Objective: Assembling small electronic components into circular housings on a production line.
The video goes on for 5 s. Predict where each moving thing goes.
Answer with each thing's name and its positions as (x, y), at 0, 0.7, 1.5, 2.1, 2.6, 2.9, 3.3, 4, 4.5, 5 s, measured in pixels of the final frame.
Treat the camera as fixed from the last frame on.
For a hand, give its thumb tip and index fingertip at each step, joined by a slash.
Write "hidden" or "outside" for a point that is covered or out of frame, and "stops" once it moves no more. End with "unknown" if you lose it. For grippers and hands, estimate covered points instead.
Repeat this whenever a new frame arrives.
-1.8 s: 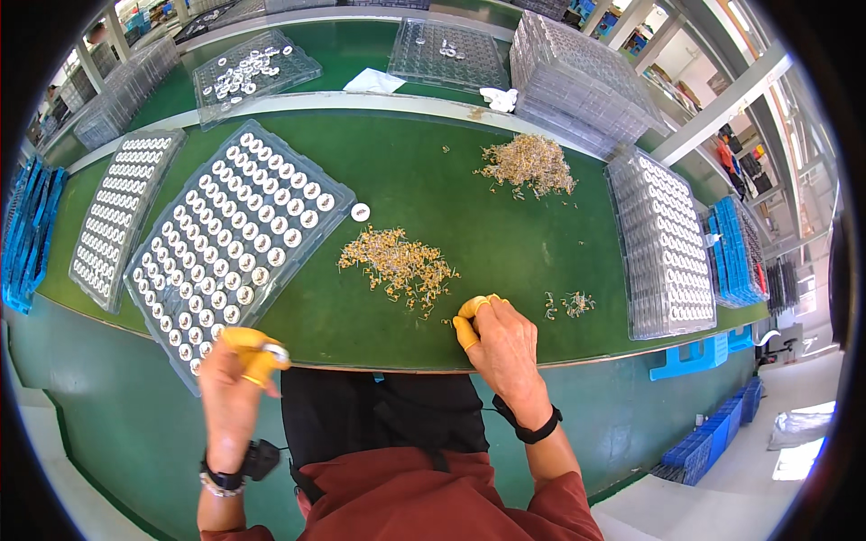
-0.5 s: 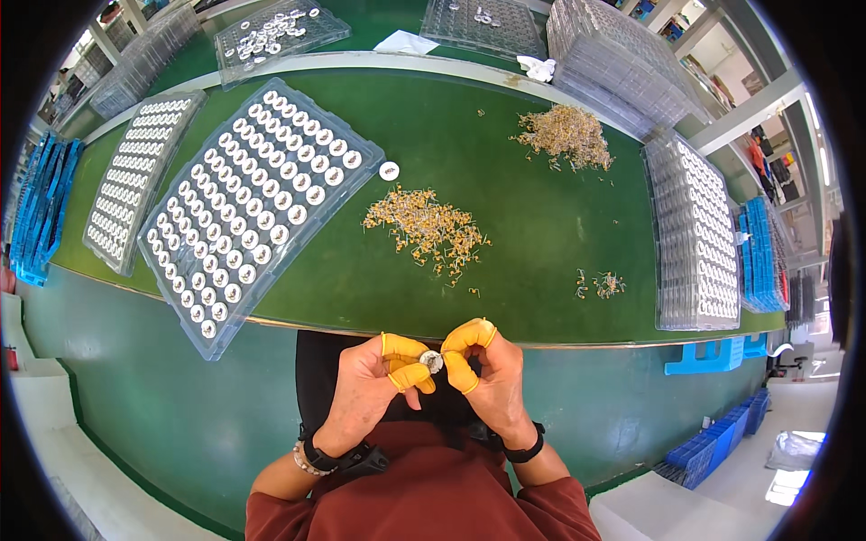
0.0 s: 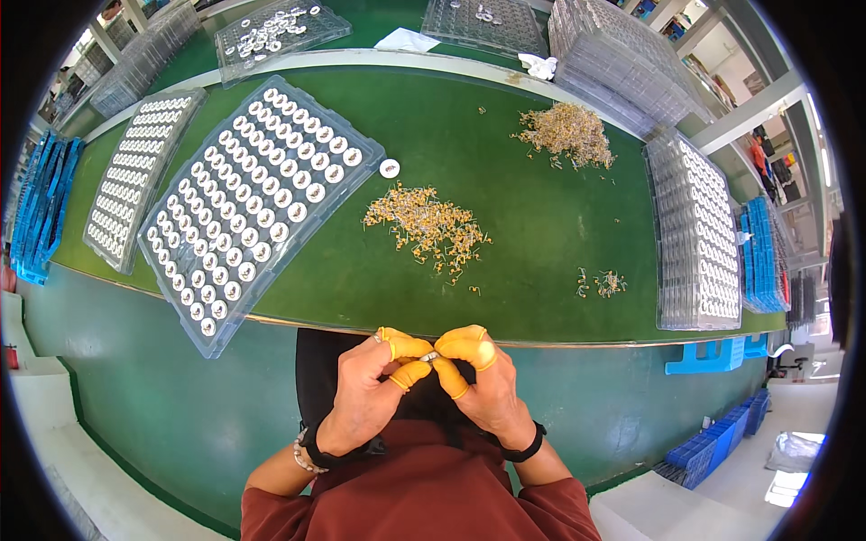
white circular housing: (429, 357) (406, 337) (427, 358) (427, 361) (421, 362) (422, 363) (293, 342) (199, 263) hidden hidden
left hand: (424, 367)/(426, 348) (396, 336)/(409, 317) (423, 364)/(421, 349) (423, 369)/(423, 353) (420, 371)/(422, 357) (419, 374)/(416, 360) (286, 343)/(284, 333) (190, 266)/(186, 259) (173, 242)/(167, 238) (173, 266)/(171, 255)
right hand: (434, 358)/(446, 349) (480, 295)/(484, 289) (450, 349)/(449, 336) (438, 357)/(442, 346) (436, 361)/(436, 359) (428, 363)/(436, 350) (455, 294)/(465, 285) (475, 284)/(483, 282) (477, 290)/(480, 279) (474, 294)/(481, 286)

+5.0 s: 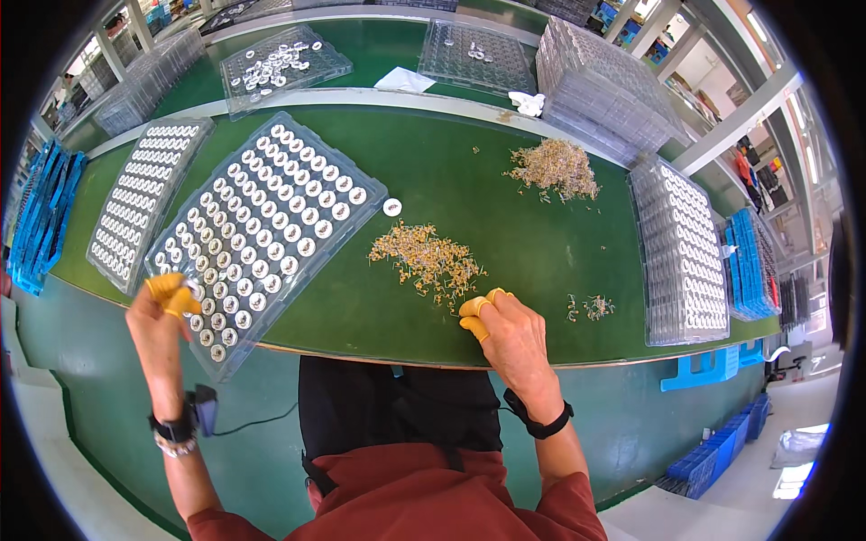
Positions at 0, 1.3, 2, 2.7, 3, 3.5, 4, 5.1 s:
white circular housing: (193, 288) (421, 378) (429, 378) (426, 379) (426, 380) (385, 362) (416, 382) (420, 388)
left hand: (182, 292)/(180, 281) (413, 381)/(416, 365) (422, 380)/(424, 367) (422, 388)/(422, 374) (422, 392)/(419, 370) (379, 365)/(385, 344) (408, 386)/(407, 369) (414, 396)/(411, 383)
right hand: (470, 321)/(477, 313) (474, 343)/(477, 337) (447, 375)/(450, 368) (436, 379)/(442, 375) (431, 383)/(443, 372) (436, 358)/(439, 346) (437, 373)/(441, 361) (424, 391)/(428, 381)

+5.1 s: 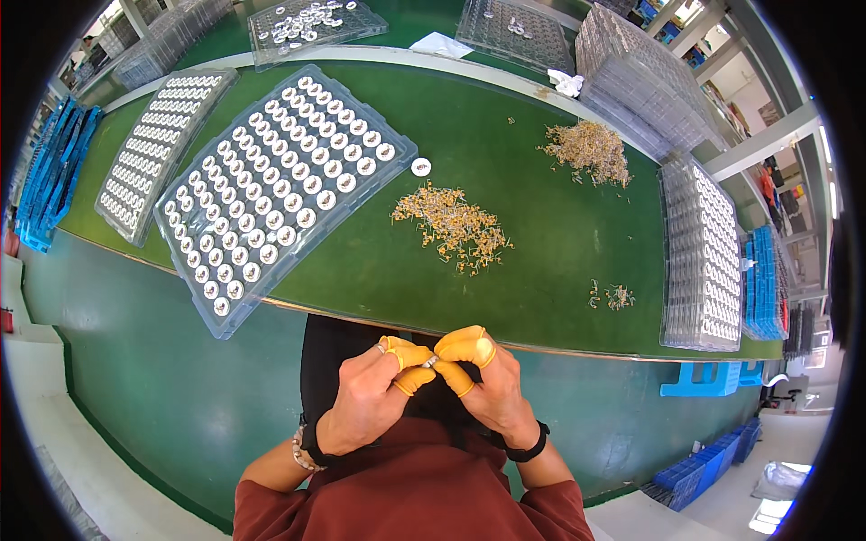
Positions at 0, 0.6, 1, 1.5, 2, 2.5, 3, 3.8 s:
white circular housing: (430, 361) (229, 275) (205, 227) (215, 226) hidden hidden hidden hidden
white circular housing: hidden hidden hidden hidden (209, 234) (413, 344) stops
left hand: (424, 368)/(423, 354) (216, 278)/(214, 272) (192, 230)/(189, 222) (189, 205)/(182, 198) (204, 235)/(201, 226) (407, 350)/(408, 333) (404, 347)/(409, 334) (407, 354)/(409, 336)
right hand: (436, 364)/(442, 354) (479, 282)/(491, 277) (482, 290)/(494, 285) (484, 291)/(493, 285) (468, 310)/(473, 299) (424, 341)/(433, 334) stops

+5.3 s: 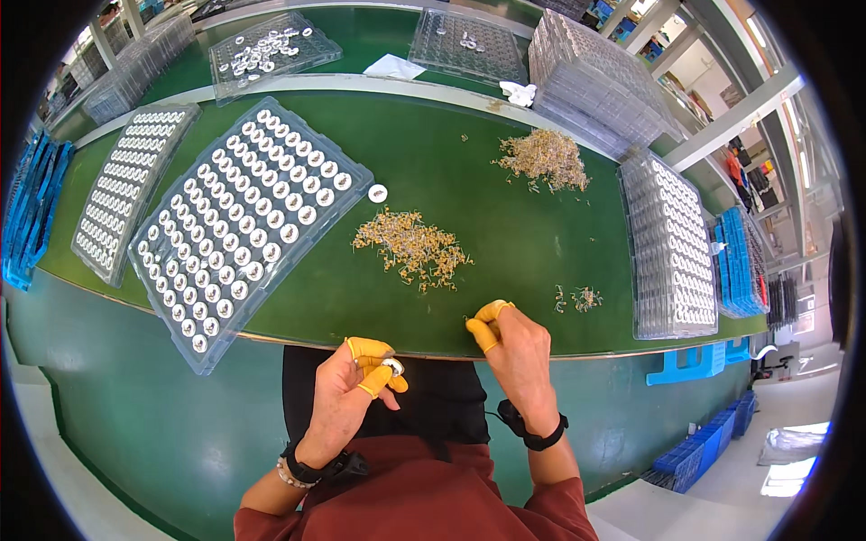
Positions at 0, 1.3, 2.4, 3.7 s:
white circular housing: (392, 367) (417, 382) (354, 361) (178, 253)
left hand: (386, 367)/(393, 351) (411, 386)/(411, 374) (347, 365)/(347, 352) (165, 243)/(161, 235)
right hand: (476, 325)/(484, 319) (427, 374)/(433, 368) (479, 298)/(481, 280) (483, 294)/(480, 285)

